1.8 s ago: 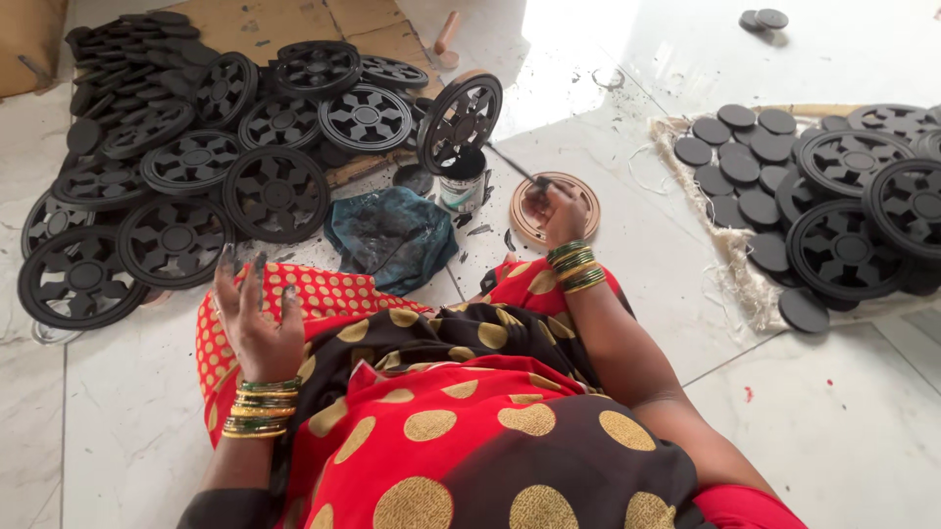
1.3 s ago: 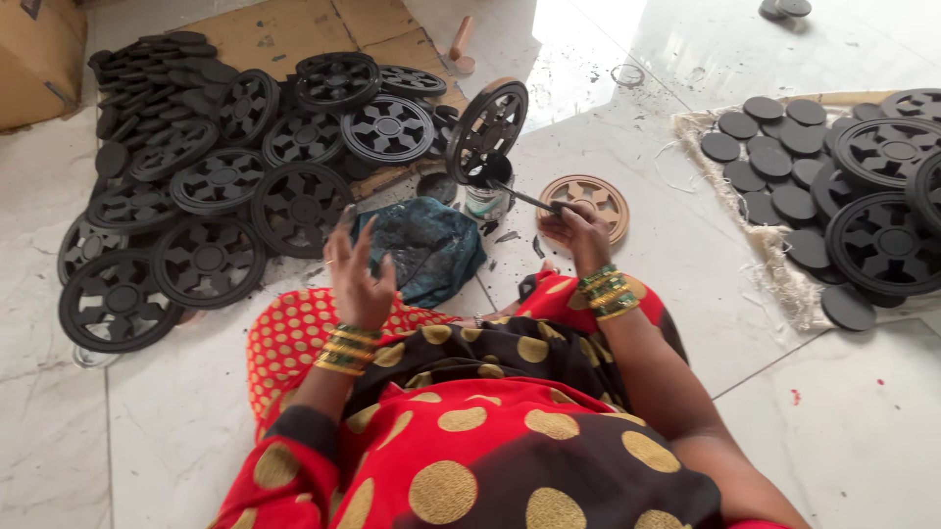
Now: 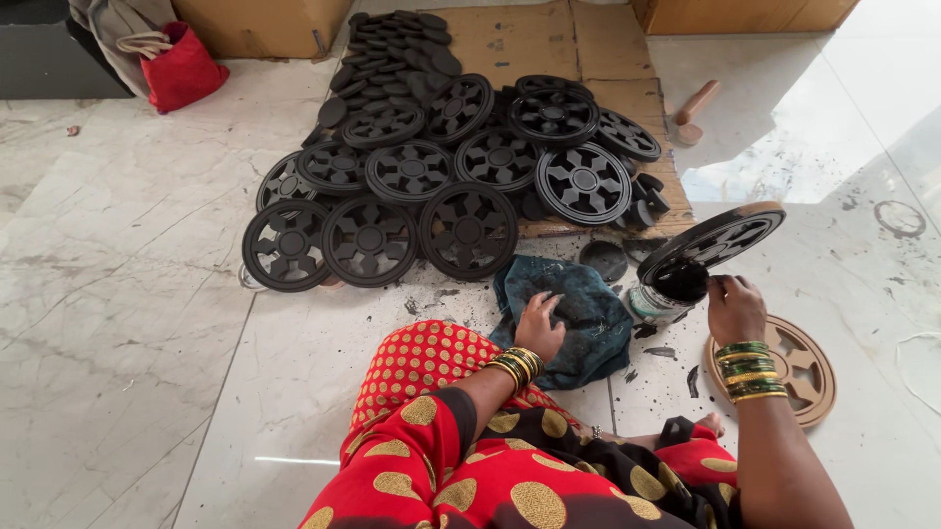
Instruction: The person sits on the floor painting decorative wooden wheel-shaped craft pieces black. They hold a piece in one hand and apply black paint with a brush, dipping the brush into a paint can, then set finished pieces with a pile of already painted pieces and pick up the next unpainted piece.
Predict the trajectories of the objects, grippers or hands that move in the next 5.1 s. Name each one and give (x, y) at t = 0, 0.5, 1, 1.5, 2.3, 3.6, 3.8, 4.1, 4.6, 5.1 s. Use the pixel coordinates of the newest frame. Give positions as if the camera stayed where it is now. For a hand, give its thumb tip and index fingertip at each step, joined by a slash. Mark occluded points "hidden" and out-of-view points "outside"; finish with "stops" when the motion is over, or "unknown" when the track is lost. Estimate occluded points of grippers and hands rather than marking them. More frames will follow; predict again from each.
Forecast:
thin black paintbrush: (712, 285) (707, 294) (706, 292) (708, 294) (704, 298) (755, 230) (756, 232) (738, 233) (749, 224) (766, 230)
left hand: (564, 321)/(559, 292) (648, 287)/(627, 229) (704, 233)/(691, 194) (697, 222)/(692, 209) (675, 231)/(667, 212) (654, 230)/(660, 206) stops
right hand: (708, 272)/(711, 276) (716, 279)/(717, 289) (712, 284)/(719, 289) (708, 291)/(716, 292) (716, 304)/(712, 301) (782, 263)/(787, 254) (784, 257)/(788, 250) (771, 258)/(771, 249) (774, 255)/(775, 244) (787, 257)/(788, 247)

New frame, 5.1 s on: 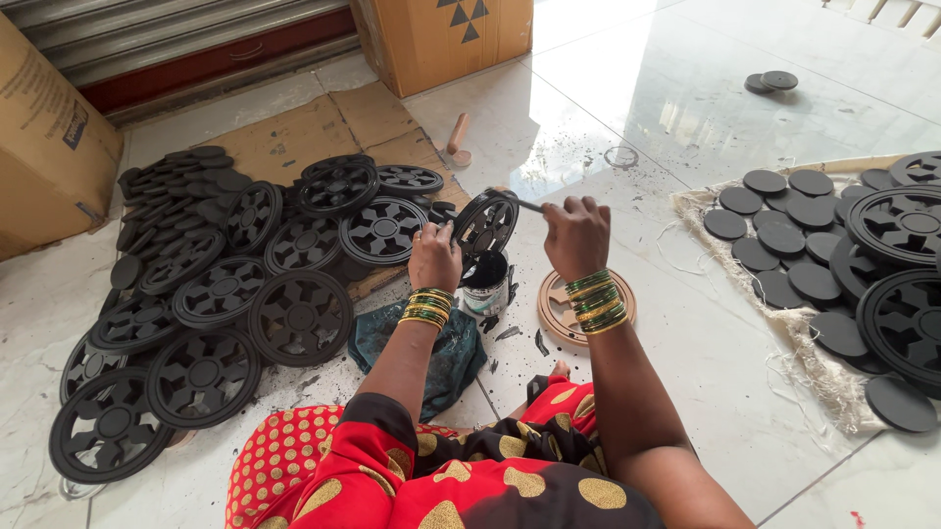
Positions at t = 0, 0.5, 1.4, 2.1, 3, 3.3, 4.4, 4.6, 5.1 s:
thin black paintbrush: (525, 204) (520, 207) (499, 223) (530, 206) (533, 207) (528, 218) (538, 211) stops
left hand: (456, 246)/(451, 223) (455, 247)/(449, 222) (452, 244)/(444, 214) (467, 224)/(454, 209) (468, 248)/(458, 229) (465, 245)/(455, 227) (465, 248)/(455, 228) stops
right hand: (548, 217)/(545, 209) (543, 221)/(539, 212) (523, 231)/(520, 227) (551, 221)/(552, 215) (558, 222)/(553, 215) (560, 227)/(557, 221) stops

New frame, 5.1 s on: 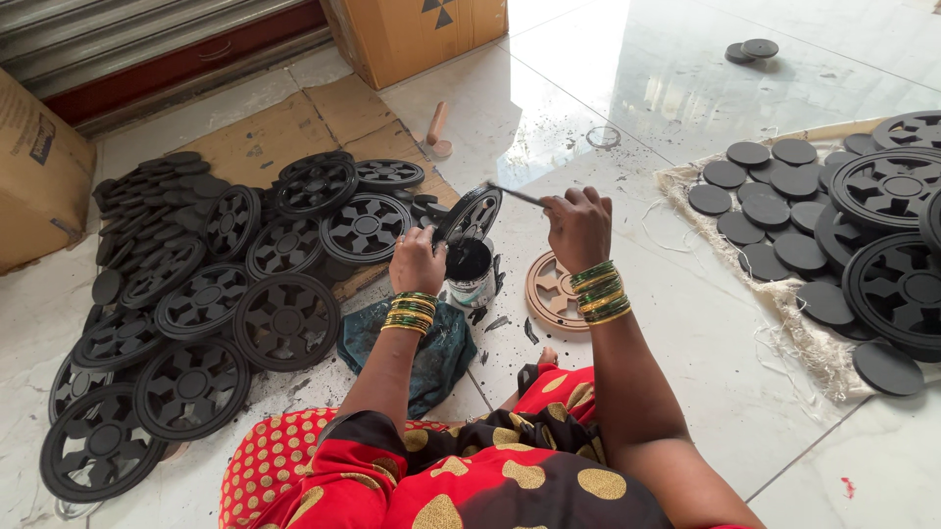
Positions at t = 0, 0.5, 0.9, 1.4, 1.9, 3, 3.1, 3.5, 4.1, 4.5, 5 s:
black wooden cut-out wheel: (468, 220) (467, 219) (479, 216) (491, 206) (492, 207) (483, 222) (475, 222) stops
thin black paintbrush: (520, 197) (512, 199) (546, 198) (549, 199) (536, 213) (514, 221) (515, 224) (538, 196) (510, 208) (523, 199) (512, 204)
left hand: (444, 245)/(430, 227) (446, 247)/(431, 229) (459, 243)/(445, 228) (473, 239)/(460, 222) (477, 242)/(461, 218) (458, 254)/(450, 235) (451, 253)/(441, 233) (445, 254)/(433, 233) stops
right hand: (547, 212)/(543, 204) (537, 212)/(535, 202) (573, 204)/(575, 198) (577, 210)/(575, 210) (563, 227)/(563, 225) (533, 231)/(528, 228) (531, 231)/(528, 226) (567, 215)/(565, 200) (543, 226)/(534, 212) stops

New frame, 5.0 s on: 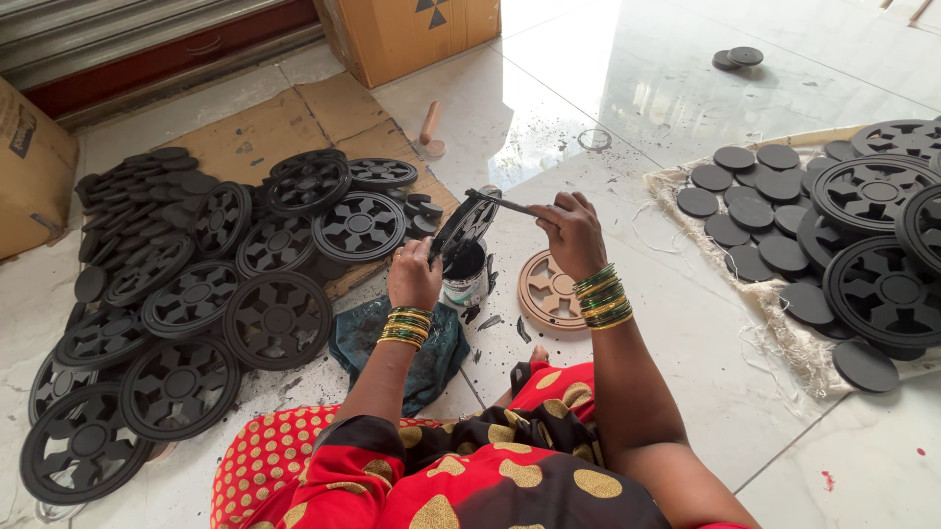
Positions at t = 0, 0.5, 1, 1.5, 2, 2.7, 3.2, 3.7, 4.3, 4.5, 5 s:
thin black paintbrush: (506, 204) (497, 206) (532, 208) (500, 217) (493, 212) (486, 216) (479, 223) (495, 222) stops
right hand: (539, 223)/(532, 209) (533, 224)/(524, 209) (556, 216)/(557, 212) (518, 230)/(523, 232) (519, 238)/(506, 223) (512, 243)/(497, 228) (496, 244)/(488, 233) (522, 230)/(515, 228) (514, 233)/(512, 230) stops

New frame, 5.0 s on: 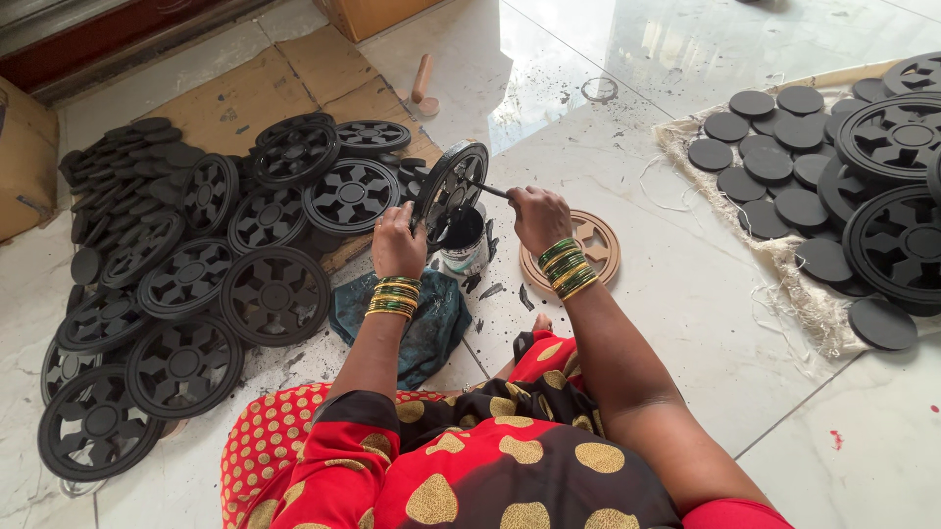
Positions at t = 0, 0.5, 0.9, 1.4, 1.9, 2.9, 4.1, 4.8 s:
thin black paintbrush: (491, 190) (489, 195) (494, 188) (493, 188) (491, 193) (504, 198) (492, 201) (485, 218)
right hand: (513, 202)/(510, 199) (508, 203)/(507, 200) (511, 199)/(509, 194) (514, 207)/(513, 202) (510, 201)/(509, 202) (528, 204)/(526, 202) (510, 215)/(504, 205) (503, 225)/(499, 222)

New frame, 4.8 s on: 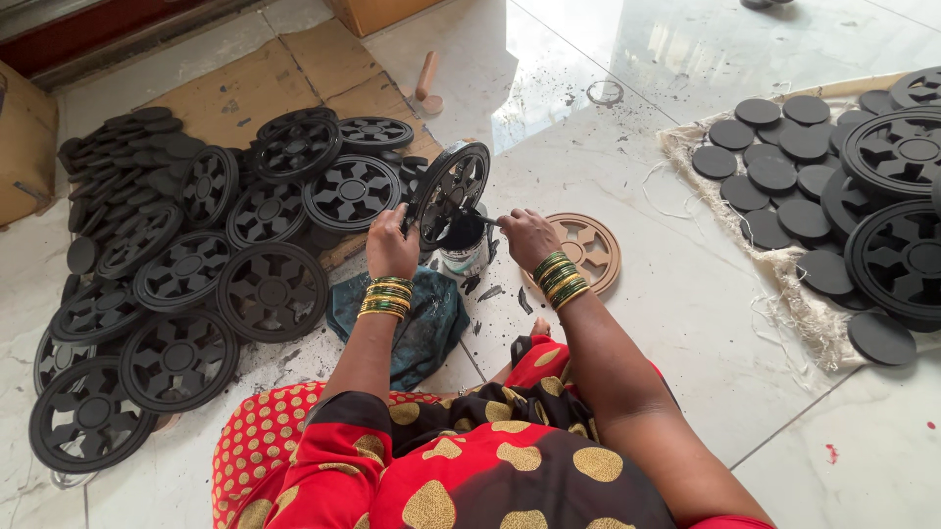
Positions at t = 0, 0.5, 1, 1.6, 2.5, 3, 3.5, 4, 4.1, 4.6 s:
black wooden cut-out wheel: (448, 194) (449, 194) (448, 193) (452, 192) (466, 181) (464, 181) (457, 187) stops
thin black paintbrush: (485, 219) (484, 197) (477, 216) (467, 214) (480, 203) (488, 199) (480, 203) (464, 215) (471, 205) (459, 211)
left hand: (415, 226)/(403, 205) (414, 223)/(402, 202) (414, 225)/(402, 204) (418, 223)/(405, 202) (440, 212)/(428, 189) (438, 213)/(425, 188) (429, 221)/(416, 198) stops
right hand: (503, 227)/(499, 223) (513, 215)/(502, 201) (500, 225)/(499, 228) (487, 217)/(484, 214) (503, 208)/(501, 203) (512, 203)/(512, 199) (503, 212)/(503, 212) (488, 221)/(490, 218) (492, 216)/(493, 214) (491, 226)/(475, 216)

